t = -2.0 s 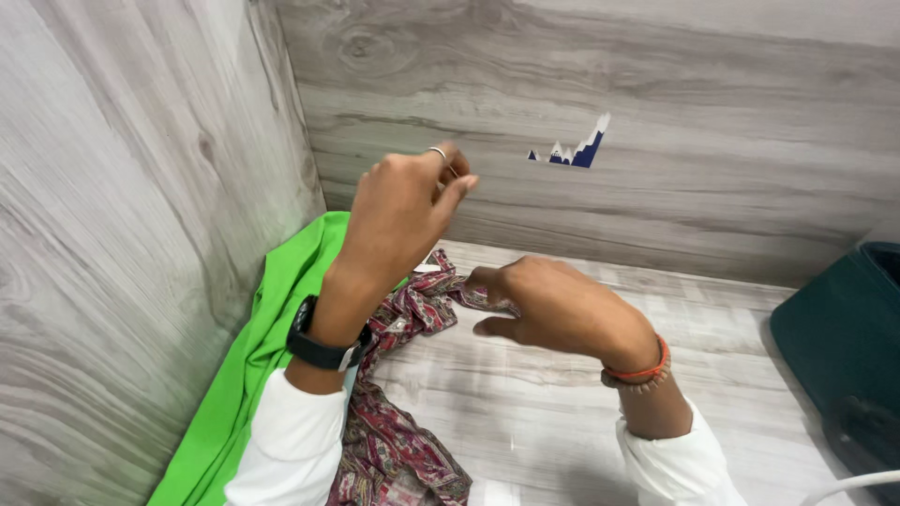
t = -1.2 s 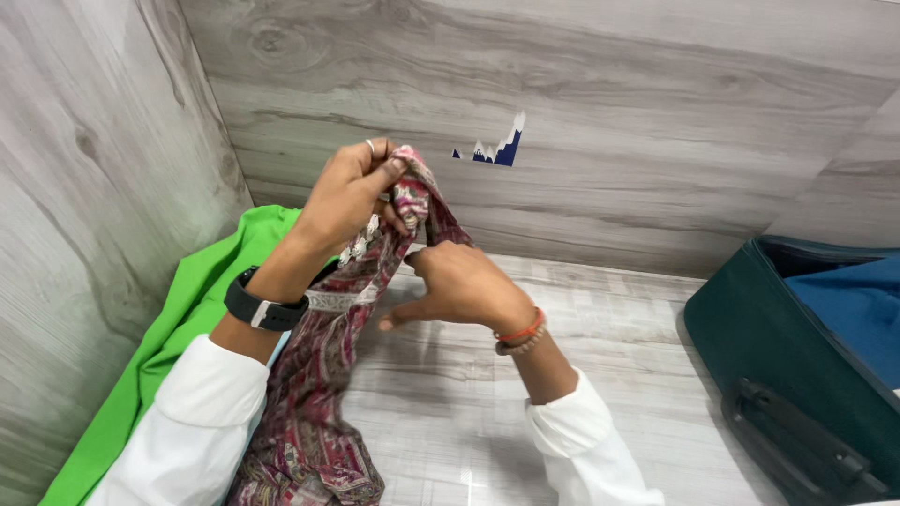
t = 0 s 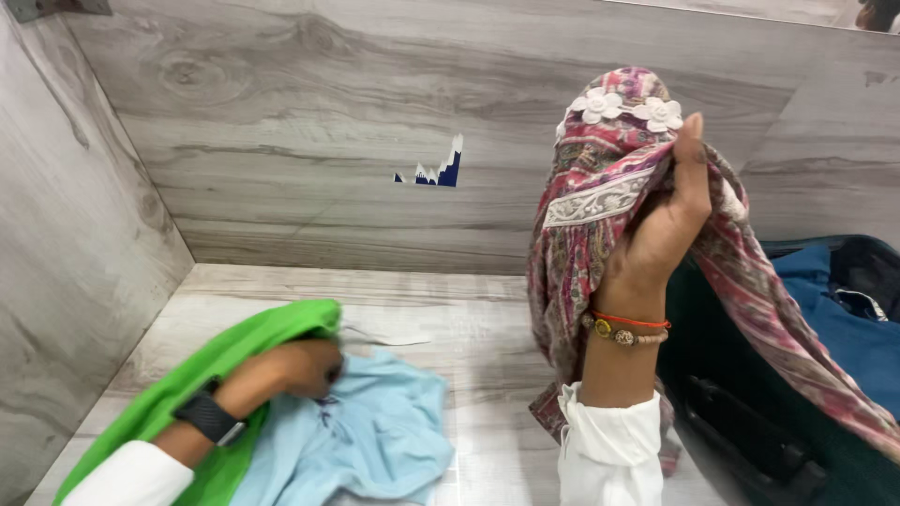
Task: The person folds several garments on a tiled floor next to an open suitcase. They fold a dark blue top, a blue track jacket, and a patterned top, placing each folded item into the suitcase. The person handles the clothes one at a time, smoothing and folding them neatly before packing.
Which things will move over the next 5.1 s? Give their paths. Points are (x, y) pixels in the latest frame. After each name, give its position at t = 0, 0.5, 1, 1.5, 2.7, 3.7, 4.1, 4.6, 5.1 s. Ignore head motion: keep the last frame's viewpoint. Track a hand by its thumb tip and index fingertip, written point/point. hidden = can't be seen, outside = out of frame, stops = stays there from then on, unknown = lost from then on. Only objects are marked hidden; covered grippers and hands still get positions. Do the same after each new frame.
pink patterned top with white lace: (598, 232) (412, 296) (406, 318) (422, 328) (407, 217) (412, 285) (429, 421) (456, 378) (481, 384)
light blue T-shirt: (352, 429) (257, 337) stops
bright green garment: (197, 394) (126, 413) stops
left hand: (316, 383)/(319, 375) (333, 146)/(380, 162) (338, 186)/(349, 171) (360, 216)/(311, 122) (108, 71)/(162, 47) (103, 281)/(118, 226) (228, 476)/(283, 380) (347, 309)/(333, 279) (420, 369)/(420, 359)
right hand: (712, 131)/(677, 102) (460, 206)/(424, 207) (471, 227)/(460, 210) (459, 243)/(444, 225) (721, 155)/(705, 119) (705, 314)/(660, 278) (568, 386)/(549, 332) (427, 395)/(428, 339) (477, 369)/(488, 322)

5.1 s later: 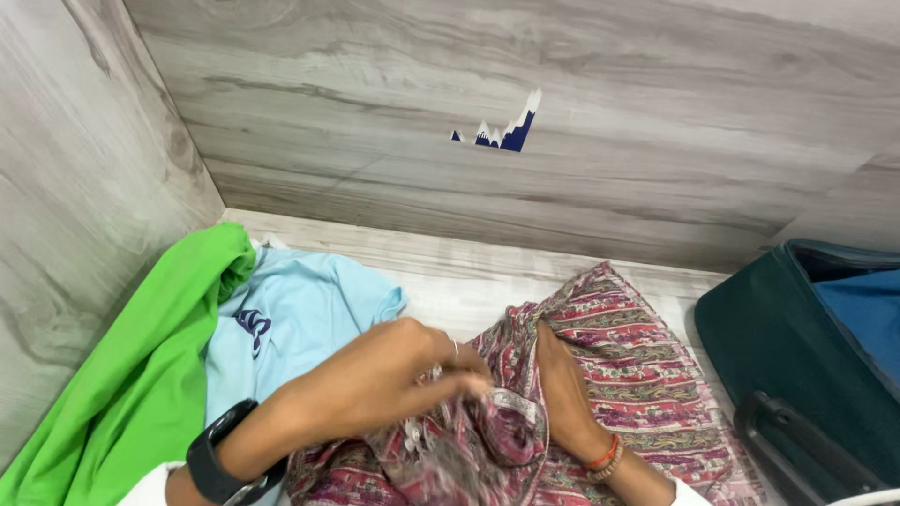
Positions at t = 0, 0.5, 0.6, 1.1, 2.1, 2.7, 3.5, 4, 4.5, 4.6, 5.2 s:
pink patterned top with white lace: (541, 408) (528, 420) (521, 424) (483, 401) (478, 396) (505, 374) (509, 388) (510, 376) (524, 378) (521, 380) (496, 366)
left hand: (475, 390)/(470, 370) (434, 353)/(436, 349) (414, 319)/(421, 321) (373, 296)/(341, 230) (395, 327)/(375, 273) (409, 424)/(399, 347) (365, 366)/(370, 356) (351, 336)/(339, 341) (330, 240)/(336, 251) (326, 215)/(327, 221) (403, 442)/(393, 362)
right hand: (519, 370)/(537, 318) (537, 352)/(557, 311) (529, 354)/(562, 308) (503, 364)/(530, 307) (521, 348)/(525, 298) (545, 411)/(543, 350) (325, 489)/(350, 404) (423, 403)/(428, 409) (399, 400)/(396, 358) (364, 408)/(356, 355) (477, 484)/(470, 403)

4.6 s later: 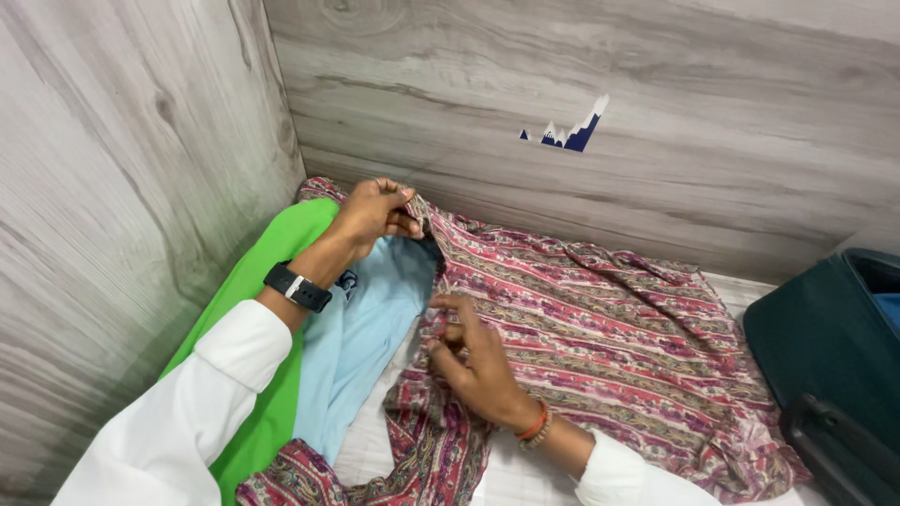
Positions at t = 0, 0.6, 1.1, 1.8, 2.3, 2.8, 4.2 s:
pink patterned top with white lace: (570, 344) (547, 328) (547, 328) (557, 354) (564, 327) (553, 304) (552, 306)
left hand: (408, 190)/(407, 196) (459, 385)/(456, 317) (402, 396)/(413, 319) outside/(335, 479) (388, 186)/(367, 164) (387, 320)/(381, 300) (472, 359)/(481, 337)
right hand: (432, 347)/(429, 303) (522, 428)/(521, 360) (656, 484)/(662, 414) outside (724, 370)/(733, 325) (618, 395)/(623, 335) (415, 275)/(426, 257)

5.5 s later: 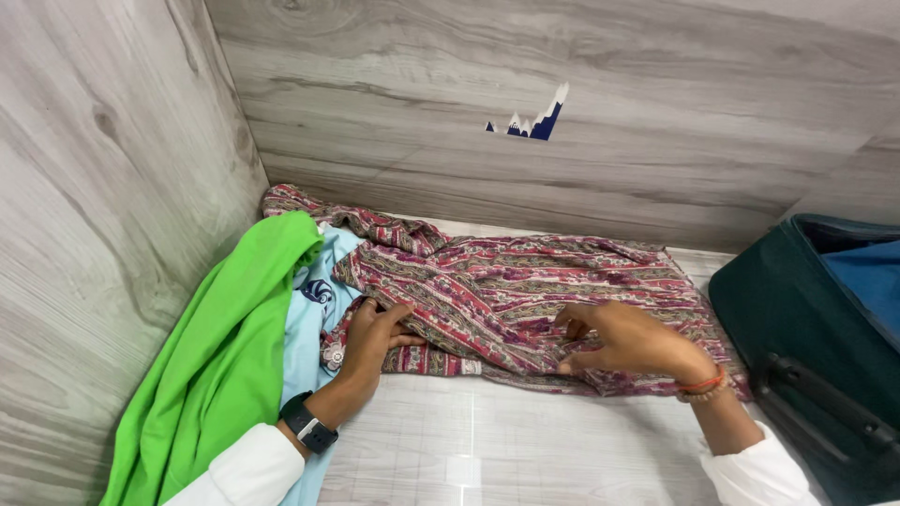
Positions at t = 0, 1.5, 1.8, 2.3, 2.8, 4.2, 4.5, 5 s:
pink patterned top with white lace: (506, 309) (524, 308) (525, 307) (523, 311) (542, 366) (526, 341) (521, 354) (521, 354)
left hand: (403, 303)/(408, 298) (487, 319)/(479, 308) (485, 307)/(477, 294) (486, 362)/(481, 297) (491, 452)/(473, 378) (361, 228)/(371, 215) (396, 291)/(394, 282) (441, 300)/(430, 266)
right hand: (565, 361)/(562, 329) (547, 340)/(553, 325) (653, 308)/(649, 279) (549, 379)/(548, 316) (607, 466)/(590, 397) (694, 293)/(685, 286) (686, 309)/(680, 276) (551, 362)/(553, 315)

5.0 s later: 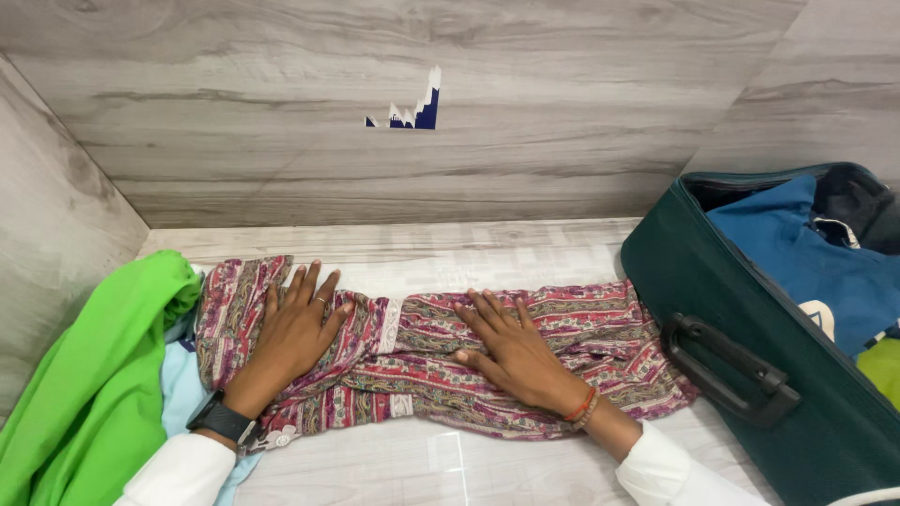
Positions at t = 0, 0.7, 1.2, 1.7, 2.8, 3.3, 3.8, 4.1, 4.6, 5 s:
pink patterned top with white lace: (429, 354) (431, 356) (436, 351) (417, 359) (424, 361) (434, 359) (424, 362) (424, 362) (417, 361) (411, 365)
left hand: (345, 312)/(330, 277) (273, 288)/(247, 270) (218, 300)/(203, 299) (127, 207)/(143, 213) (300, 285)/(306, 337) (285, 367)/(290, 370) (317, 295)/(301, 261) (410, 365)/(408, 315) (412, 363)/(409, 317) (394, 338)/(396, 307)
right hand: (463, 358)/(462, 308) (442, 326)/(454, 269) (300, 385)/(293, 330) (318, 369)/(300, 327) (321, 364)/(293, 340) (450, 258)/(455, 202) (568, 316)/(577, 278) (581, 329)/(596, 291) (581, 323)/(612, 310) (563, 277)/(562, 268)

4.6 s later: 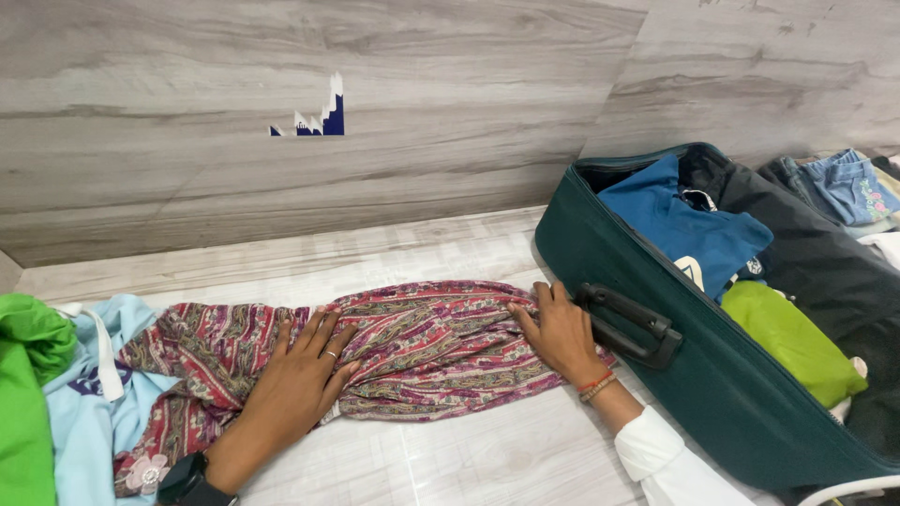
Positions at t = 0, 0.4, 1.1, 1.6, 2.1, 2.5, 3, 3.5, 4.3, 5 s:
pink patterned top with white lace: (359, 363) (353, 363) (320, 375) (308, 381) (422, 327) (375, 345) (367, 359) (479, 234) (388, 408) (601, 201)
left hand: (354, 367)/(347, 323) (333, 343)/(332, 314) (295, 325)/(292, 319) (365, 382)/(346, 324) (373, 393)/(352, 332) (314, 341)/(304, 314) (330, 348)/(300, 309) (294, 336)/(264, 303) (359, 398)/(371, 369) (550, 177)/(558, 174)
right hand: (510, 308)/(535, 294) (488, 266)/(487, 259) (386, 343)/(393, 294) (393, 341)/(414, 292) (486, 276)/(473, 216) (390, 285)/(385, 216) (383, 315)/(400, 277) (496, 224)/(514, 151) (400, 391)/(366, 327) (644, 221)/(663, 152)

